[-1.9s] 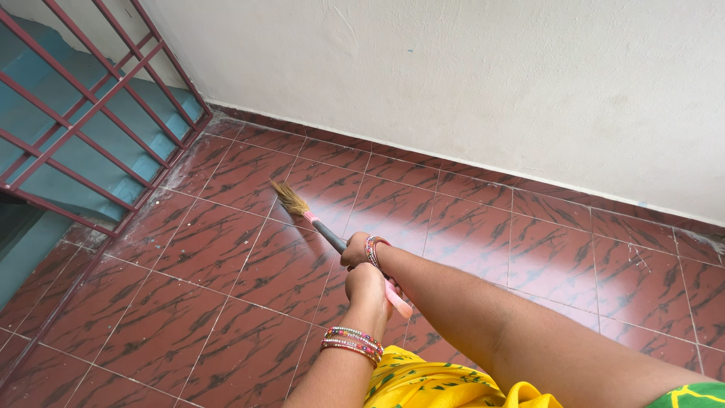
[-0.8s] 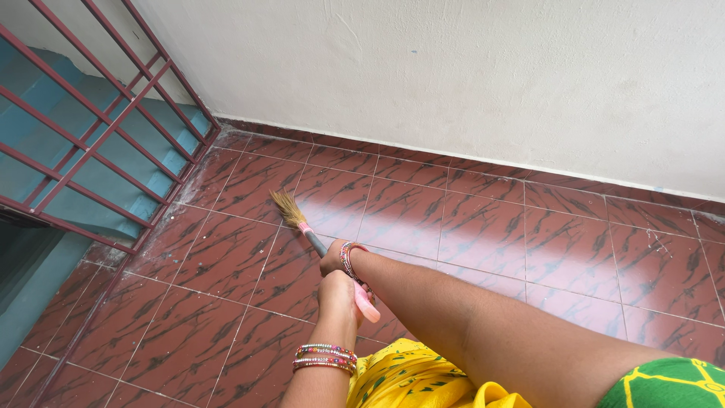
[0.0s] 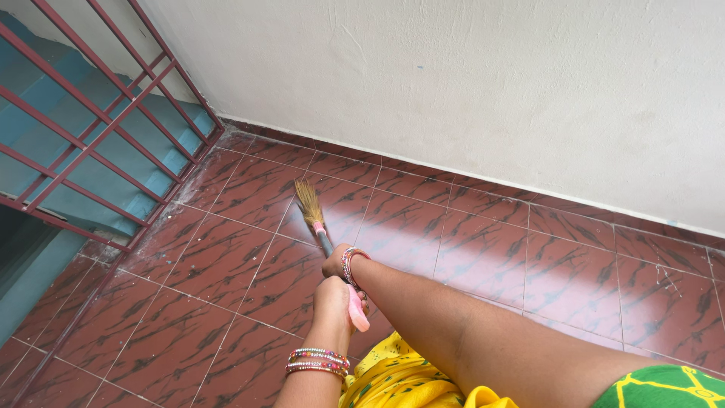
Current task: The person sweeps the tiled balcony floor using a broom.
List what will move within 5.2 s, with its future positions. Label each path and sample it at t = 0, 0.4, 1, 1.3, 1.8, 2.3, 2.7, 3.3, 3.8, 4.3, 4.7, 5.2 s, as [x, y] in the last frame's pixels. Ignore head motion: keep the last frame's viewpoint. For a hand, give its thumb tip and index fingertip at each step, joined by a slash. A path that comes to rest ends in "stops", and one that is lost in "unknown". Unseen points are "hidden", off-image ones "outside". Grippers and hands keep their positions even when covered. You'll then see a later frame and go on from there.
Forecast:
grass broom with grey and pink handle: [325, 243] [319, 249] [318, 232] [325, 246] [298, 241] [320, 237] [306, 236] [294, 218] [278, 225] [271, 207] [274, 207] [265, 207]
left hand: [340, 283]/[351, 285] [343, 289]/[355, 288] [347, 280]/[358, 279] [346, 283]/[357, 280] [327, 273]/[335, 270] [337, 272]/[348, 269] [335, 262]/[342, 259] [320, 241]/[329, 241] [312, 242]/[317, 239] [299, 227]/[310, 225] [304, 218]/[310, 217] [295, 224]/[304, 219]
right hand: [330, 274]/[335, 273] [329, 278]/[333, 277] [330, 268]/[332, 269] [331, 272]/[336, 270] [311, 270]/[317, 267] [322, 267]/[327, 264] [317, 264]/[320, 261] [307, 248]/[312, 244] [297, 251]/[301, 248] [287, 234]/[291, 231] [292, 230]/[296, 226] [281, 235]/[283, 233]

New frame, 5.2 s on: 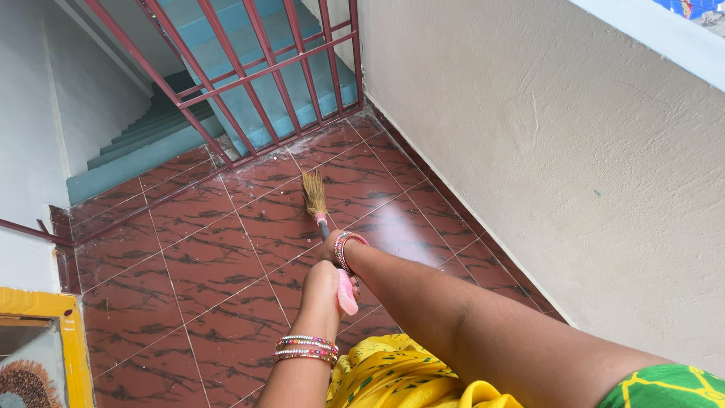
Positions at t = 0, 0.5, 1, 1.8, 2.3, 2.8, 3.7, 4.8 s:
grass broom with grey and pink handle: [325, 231] [314, 230] [319, 248] [308, 241] [315, 255] [298, 255] [307, 266] [307, 256]
left hand: [334, 271]/[346, 271] [335, 271]/[347, 271] [336, 285]/[347, 284] [333, 287]/[348, 285] [339, 295]/[353, 295] [341, 289]/[352, 288] [331, 280]/[353, 293] [328, 277]/[346, 286]
right hand: [323, 262]/[330, 258] [320, 260]/[326, 256] [324, 276]/[330, 273] [322, 271]/[325, 266] [327, 281]/[333, 276] [319, 286]/[322, 280] [328, 295]/[332, 290] [324, 282]/[327, 276]

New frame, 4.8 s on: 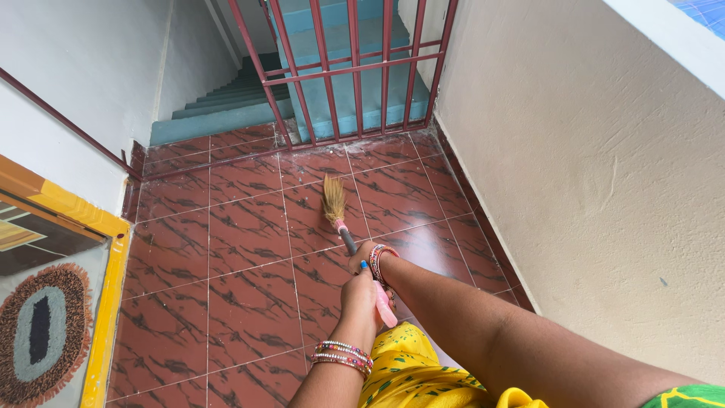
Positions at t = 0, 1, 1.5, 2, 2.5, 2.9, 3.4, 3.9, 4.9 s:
grass broom with grey and pink handle: [348, 241] [338, 234] [318, 224] [335, 226] [316, 234] [317, 225] [318, 235] [308, 237] [315, 244]
left hand: [364, 265]/[378, 279] [354, 254]/[370, 267] [341, 244]/[358, 256] [344, 237]/[360, 255] [341, 246]/[366, 255] [344, 239]/[368, 251] [342, 245]/[367, 253] [342, 242]/[365, 249] [347, 246]/[368, 253]
right hand: [355, 271]/[358, 267] [348, 263]/[348, 256] [333, 256]/[337, 252] [336, 255]/[339, 254] [332, 263]/[333, 262] [334, 258]/[335, 257] [337, 266]/[337, 266] [331, 264]/[333, 264] [338, 267]/[339, 267]

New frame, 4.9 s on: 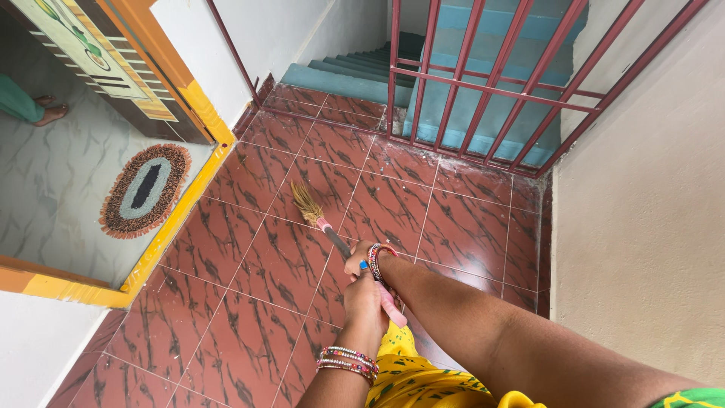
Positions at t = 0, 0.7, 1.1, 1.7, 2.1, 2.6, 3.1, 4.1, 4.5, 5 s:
grass broom with grey and pink handle: [338, 241] [348, 244] [350, 238] [357, 243] [355, 239] [350, 249] [347, 244] [353, 238] [358, 243] [339, 243]
left hand: [362, 262]/[379, 279] [368, 265]/[386, 283] [367, 265]/[384, 283] [371, 266]/[385, 282] [370, 264]/[384, 281] [365, 273]/[379, 286] [365, 271]/[378, 285] [373, 262]/[385, 277] [380, 264]/[392, 277] [381, 265]/[395, 275]
right hand: [349, 273]/[351, 273] [362, 279]/[365, 273] [362, 276]/[364, 272] [364, 273]/[366, 271] [363, 272]/[366, 269] [357, 280]/[361, 276] [356, 277]/[361, 272] [364, 268]/[366, 267] [370, 271]/[372, 271] [362, 271]/[365, 270]

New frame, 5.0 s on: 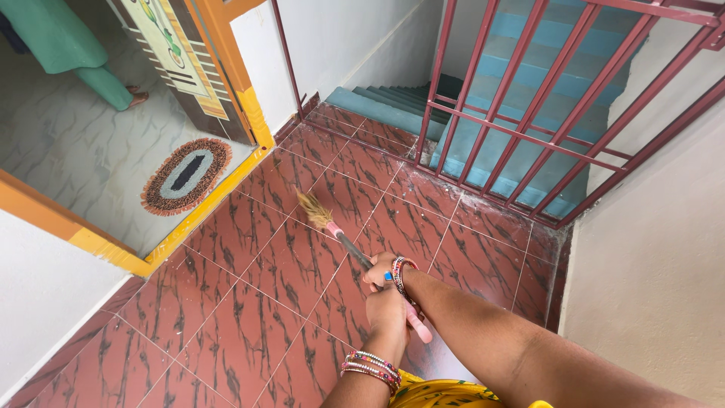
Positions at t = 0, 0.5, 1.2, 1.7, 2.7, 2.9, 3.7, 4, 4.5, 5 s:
grass broom with grey and pink handle: [352, 249] [364, 258] [355, 247] [355, 257] [360, 256] [355, 248] [354, 260] [342, 256] [368, 259] [357, 265]
left hand: [388, 276]/[400, 289] [387, 277]/[396, 292] [381, 272]/[392, 287] [382, 274]/[392, 286] [384, 273]/[393, 285] [382, 270]/[392, 284] [375, 279]/[384, 288] [371, 277]/[380, 292] [384, 283]/[393, 300] [377, 290]/[388, 305]
right hand: [368, 281]/[372, 281] [374, 284]/[377, 287] [368, 274]/[370, 276] [370, 283]/[374, 284] [373, 281]/[377, 284] [368, 274]/[372, 278] [360, 288]/[366, 288] [354, 285]/[358, 287] [372, 290]/[375, 290] [367, 300]/[369, 301]

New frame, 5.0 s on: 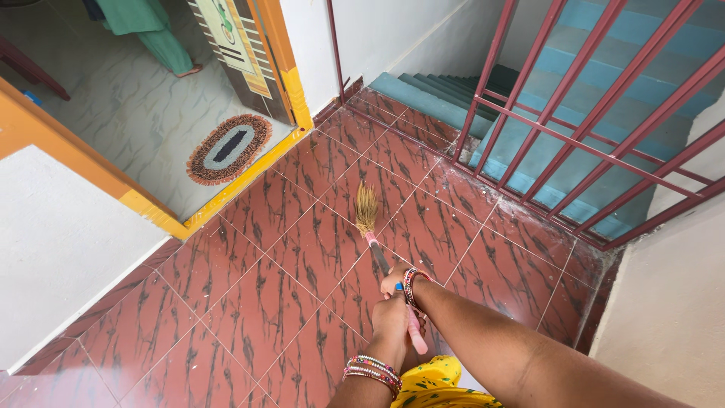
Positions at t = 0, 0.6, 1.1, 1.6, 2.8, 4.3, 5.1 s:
grass broom with grey and pink handle: [379, 257] [387, 254] [382, 259] [373, 248] [374, 248] [383, 230] [349, 250]
left hand: [398, 285]/[407, 301] [398, 282]/[410, 300] [396, 288]/[407, 304] [396, 277]/[406, 295] [390, 281]/[402, 298] [403, 250]/[406, 250] [385, 270]/[382, 275]
right hand: [386, 293]/[388, 295] [389, 286]/[389, 288] [386, 295]/[388, 295] [379, 280]/[381, 280] [378, 281]/[380, 280] [386, 242]/[387, 251] [366, 270]/[372, 276]

